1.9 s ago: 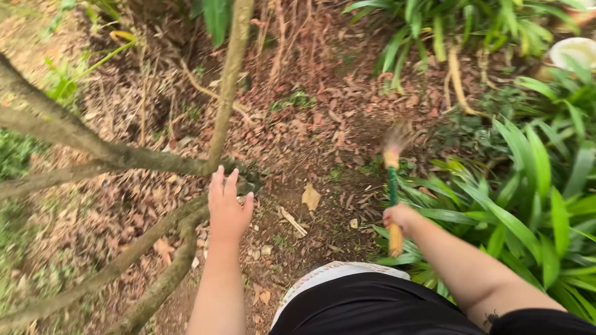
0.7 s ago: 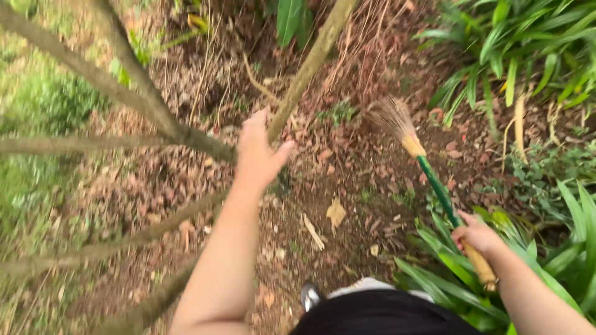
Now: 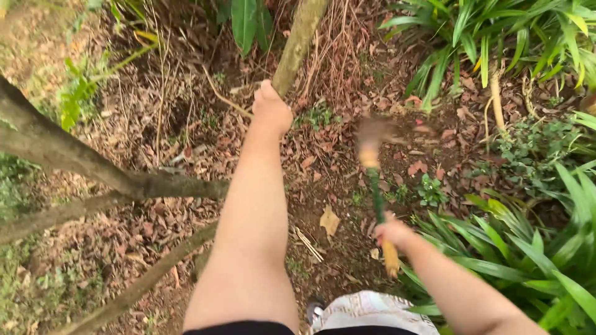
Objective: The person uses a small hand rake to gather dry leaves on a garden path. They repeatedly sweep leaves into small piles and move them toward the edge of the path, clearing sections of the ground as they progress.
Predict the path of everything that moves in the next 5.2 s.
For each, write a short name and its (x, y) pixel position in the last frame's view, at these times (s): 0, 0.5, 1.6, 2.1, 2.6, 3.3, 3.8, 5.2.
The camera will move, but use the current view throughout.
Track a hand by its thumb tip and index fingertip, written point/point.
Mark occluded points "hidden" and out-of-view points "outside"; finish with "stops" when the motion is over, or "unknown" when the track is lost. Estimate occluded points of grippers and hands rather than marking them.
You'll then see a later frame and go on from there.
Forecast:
small broom with green and bamboo handle: (377, 197) (425, 182) (400, 167) (387, 191) (317, 194) (462, 240) (501, 270) (565, 311)
left hand: (289, 110)/(267, 87) (289, 118)/(268, 83) (287, 119)/(270, 83) (283, 118)/(269, 78) (280, 124)/(266, 82) (288, 124)/(270, 81) (340, 201)/(314, 152) (412, 291)/(397, 240)
right hand: (372, 234)/(373, 239) (429, 242)/(433, 213) (382, 215)/(375, 199) (413, 251)/(408, 219) (355, 234)/(343, 207) (457, 278)/(459, 279) outside/(521, 307) outside

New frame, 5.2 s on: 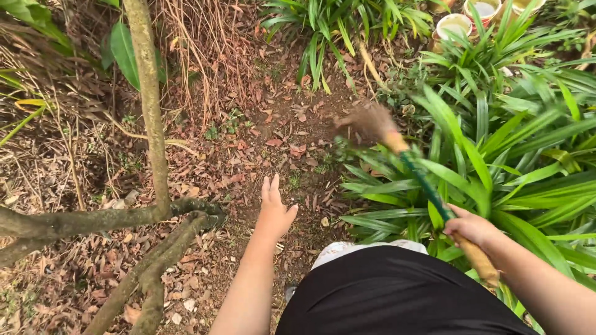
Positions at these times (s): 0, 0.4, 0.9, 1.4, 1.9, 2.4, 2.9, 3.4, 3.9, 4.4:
small broom with green and bamboo handle: (426, 188) (357, 194) (336, 212) (259, 199) (278, 203) (274, 201) (230, 199) (225, 213) (286, 191) (245, 187)
large tan dry leaf: (274, 211) (274, 211) (274, 211) (274, 211) (274, 211) (274, 211) (228, 201) hidden hidden hidden
left hand: (296, 209)/(275, 177) (289, 218)/(270, 188) (349, 212)/(350, 209) (277, 205)/(277, 211) (290, 200)/(290, 200) (307, 209)/(297, 216) (246, 203)/(252, 204) (248, 214)/(245, 220) (312, 195)/(312, 192) (266, 194)/(269, 187)
right hand: (444, 232)/(444, 208) (384, 222)/(375, 208) (324, 241)/(318, 237) (312, 251)/(318, 248) (275, 248)/(284, 242) (270, 258)/(283, 252) (282, 252)/(284, 249) (287, 257)/(282, 260) (276, 232)/(290, 228) (288, 215)/(297, 211)

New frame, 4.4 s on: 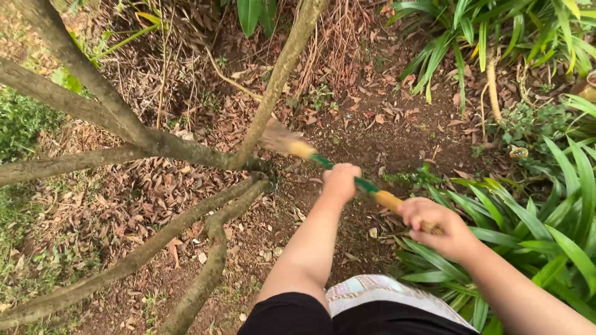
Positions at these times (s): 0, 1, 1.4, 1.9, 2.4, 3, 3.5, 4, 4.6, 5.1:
small broom with green and bamboo handle: (346, 177) (341, 211) (347, 267) outside outside outside outside outside outside outside
left hand: (353, 190)/(359, 183) (352, 214)/(348, 218) (363, 259)/(361, 265) outside outside outside outside outside outside outside
right hand: (404, 233)/(417, 233) (351, 276)/(355, 272) (354, 334)/(363, 325) outside outside outside outside outside outside outside

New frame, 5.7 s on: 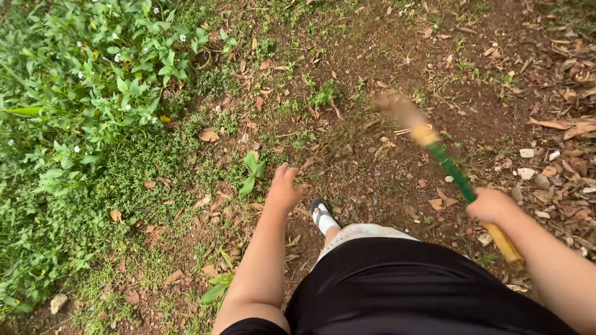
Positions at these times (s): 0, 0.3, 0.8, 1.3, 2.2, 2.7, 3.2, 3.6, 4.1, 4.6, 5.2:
small broom with green and bamboo handle: (452, 172) (431, 138) (389, 130) (347, 93) (397, 72) (493, 41) (465, 42) outside outside outside outside
left hand: (304, 187)/(297, 172) (299, 167)/(294, 153) (269, 122)/(265, 111) (254, 100)/(252, 92) (312, 21)/(308, 10) outside outside outside outside outside outside
right hand: (465, 223)/(470, 202) (441, 188)/(446, 171) (396, 151)/(405, 145) (362, 124)/(358, 113) (408, 93)/(413, 87) (472, 68)/(471, 72) (458, 69)/(458, 71) outside outside outside outside

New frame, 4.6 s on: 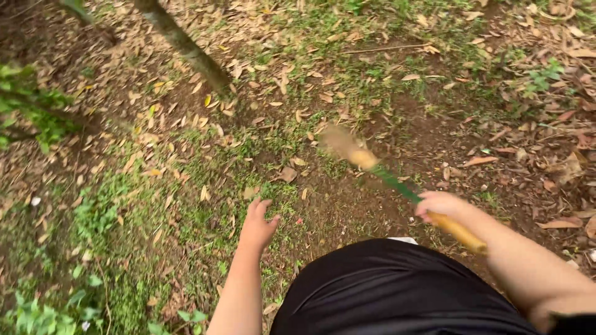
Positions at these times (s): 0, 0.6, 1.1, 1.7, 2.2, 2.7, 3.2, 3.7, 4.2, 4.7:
small broom with green and bamboo handle: (399, 186) (497, 176) (408, 168) (360, 175) (505, 212) (487, 227) (536, 222) outside (468, 207) (406, 146)
left hand: (279, 218)/(271, 204) (295, 171)/(291, 158) (299, 124)/(300, 114) (277, 104)/(280, 96) (308, 116)/(310, 107) (376, 139)/(378, 125) (403, 149)/(402, 134) (390, 150)/(390, 134) (350, 138)/(351, 124) (275, 118)/(274, 110)
right hand: (420, 214)/(422, 199) (466, 217)/(476, 215) (402, 201)/(414, 197) (362, 200)/(373, 198) (465, 230)/(471, 241) (485, 254)/(482, 253) (520, 258)/(529, 241) (567, 264)/(570, 266) (466, 233)/(466, 233) (401, 179)/(406, 172)

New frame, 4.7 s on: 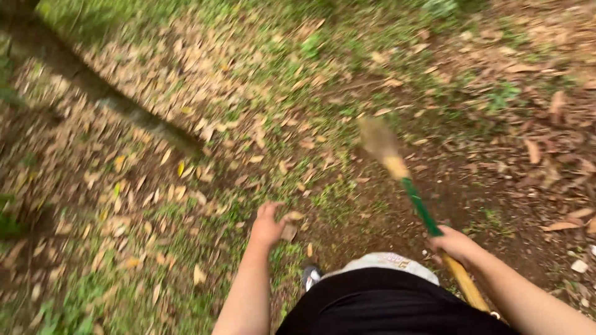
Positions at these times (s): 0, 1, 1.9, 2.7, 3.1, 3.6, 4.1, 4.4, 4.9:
small broom with green and bamboo handle: (423, 209) (299, 180) (341, 129) (305, 104) (257, 83) (253, 37) (276, 60) (259, 24) (268, 54)
left hand: (287, 217)/(282, 206) (213, 221)/(209, 212) (236, 186)/(229, 180) (320, 118)/(325, 118) (271, 114)/(271, 108) (279, 68)/(279, 65) (293, 79)/(297, 77) (279, 49)/(277, 53) (284, 82)/(285, 74)
right hand: (431, 249)/(429, 236) (310, 195)/(316, 188) (340, 149)/(342, 149) (290, 105)/(283, 89) (259, 55)/(257, 57) (235, 7)/(243, 12) (266, 59)/(262, 57) outside (265, 54)/(264, 51)

